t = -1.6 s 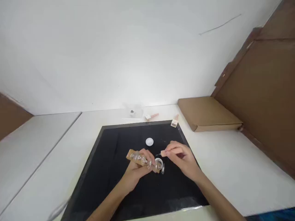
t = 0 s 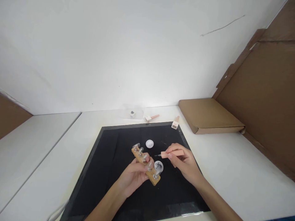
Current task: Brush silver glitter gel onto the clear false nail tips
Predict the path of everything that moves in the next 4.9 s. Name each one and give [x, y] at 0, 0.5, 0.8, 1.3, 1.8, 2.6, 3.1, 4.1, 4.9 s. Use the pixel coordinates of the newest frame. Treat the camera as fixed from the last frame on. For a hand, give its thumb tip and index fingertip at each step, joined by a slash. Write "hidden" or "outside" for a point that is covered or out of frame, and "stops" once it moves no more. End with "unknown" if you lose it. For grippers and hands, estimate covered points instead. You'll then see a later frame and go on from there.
gel brush with peach handle: [171, 154] [166, 160] [166, 158] [167, 155] [170, 156] [170, 159] [170, 155] [168, 160] [169, 166]
left hand: [150, 169]/[147, 161] [151, 165]/[149, 159] [150, 165]/[148, 158] [149, 167]/[148, 159] [150, 168]/[146, 161] [153, 171]/[147, 163] [156, 172]/[150, 167] [158, 168]/[152, 167] [159, 167]/[152, 166]
right hand: [167, 153]/[165, 155] [162, 161]/[161, 163] [161, 158]/[160, 161] [162, 154]/[160, 158] [168, 154]/[165, 160] [169, 156]/[168, 165] [167, 153]/[168, 164] [163, 158]/[166, 168] [162, 165]/[165, 175]

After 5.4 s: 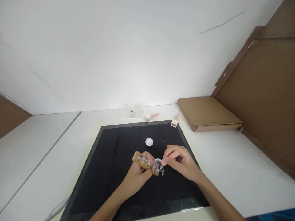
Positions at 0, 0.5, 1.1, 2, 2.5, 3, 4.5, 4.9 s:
gel brush with peach handle: [169, 158] [169, 162] [170, 156] [168, 160] [168, 152] [166, 159] [169, 154] [167, 156]
left hand: [158, 166]/[152, 166] [158, 166]/[152, 164] [155, 167]/[149, 162] [152, 167]/[148, 160] [151, 168]/[147, 161] [150, 166]/[147, 160] [156, 169]/[150, 166] [160, 166]/[152, 164]
right hand: [163, 156]/[165, 165] [163, 160]/[166, 170] [165, 153]/[165, 162] [165, 160]/[163, 164] [164, 151]/[163, 159] [162, 160]/[161, 162] [166, 155]/[166, 159] [167, 159]/[162, 159]

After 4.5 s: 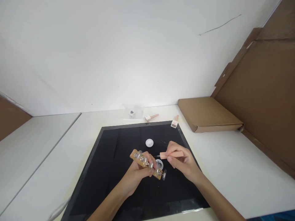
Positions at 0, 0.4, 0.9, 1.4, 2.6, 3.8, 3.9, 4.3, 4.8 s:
gel brush with peach handle: [170, 155] [168, 156] [168, 157] [168, 157] [168, 158] [168, 163] [168, 161] [168, 157] [167, 160]
right hand: [167, 156]/[167, 159] [168, 159]/[163, 159] [169, 160]/[163, 160] [167, 161]/[162, 159] [169, 160]/[163, 161] [167, 164]/[161, 165] [167, 163]/[162, 165] [167, 159]/[162, 159] [166, 162]/[161, 162]

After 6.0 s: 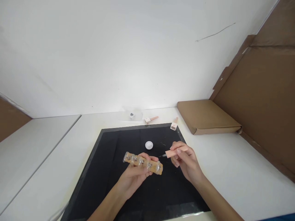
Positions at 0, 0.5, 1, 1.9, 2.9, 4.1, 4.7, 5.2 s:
wooden stand with clear false nail tips: [143, 163] [143, 165] [141, 163] [141, 164] [139, 155] [141, 156] [142, 159] [143, 159]
gel brush with peach handle: [175, 152] [173, 148] [166, 148] [164, 151] [169, 156] [166, 157] [172, 155] [169, 158]
left hand: [149, 169]/[148, 161] [153, 172]/[148, 165] [154, 166]/[149, 163] [158, 170]/[155, 163] [147, 159]/[149, 153] [148, 163]/[150, 156] [154, 168]/[149, 161] [155, 168]/[151, 161]
right hand: [177, 149]/[172, 152] [173, 146]/[168, 147] [163, 151]/[158, 149] [160, 158]/[157, 154] [166, 150]/[169, 162] [162, 153]/[166, 164] [175, 153]/[169, 161] [171, 155]/[164, 162]

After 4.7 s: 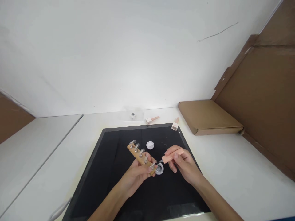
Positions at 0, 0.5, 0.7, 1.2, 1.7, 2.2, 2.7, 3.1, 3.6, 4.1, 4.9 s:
gel brush with peach handle: [171, 156] [169, 158] [169, 159] [169, 160] [168, 161] [164, 164] [162, 164] [170, 155] [172, 158] [169, 159] [170, 160]
right hand: [175, 154]/[169, 162] [171, 156]/[164, 162] [171, 156]/[163, 162] [171, 158]/[163, 163] [163, 159]/[169, 170] [161, 164]/[167, 171] [160, 165]/[166, 173] [167, 150]/[170, 162] [176, 154]/[169, 161] [171, 157]/[164, 163] [169, 160]/[165, 168]

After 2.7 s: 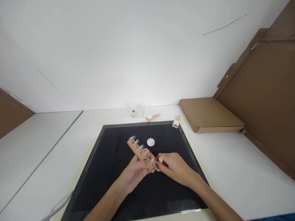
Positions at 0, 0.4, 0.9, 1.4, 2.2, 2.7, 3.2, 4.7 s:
gel brush with peach handle: [161, 161] [168, 153] [170, 155] [167, 157] [168, 158] [171, 157] [169, 155] [170, 157]
left hand: [152, 164]/[149, 157] [152, 166]/[149, 157] [153, 165]/[148, 158] [154, 166]/[149, 159] [154, 167]/[148, 160] [155, 166]/[148, 160] [156, 166]/[149, 159] [156, 169]/[149, 162]
right hand: [158, 162]/[164, 170] [166, 148]/[168, 159] [174, 152]/[167, 158] [170, 154]/[162, 160] [168, 157]/[163, 165] [171, 156]/[165, 163] [168, 153]/[163, 161] [165, 154]/[166, 164]

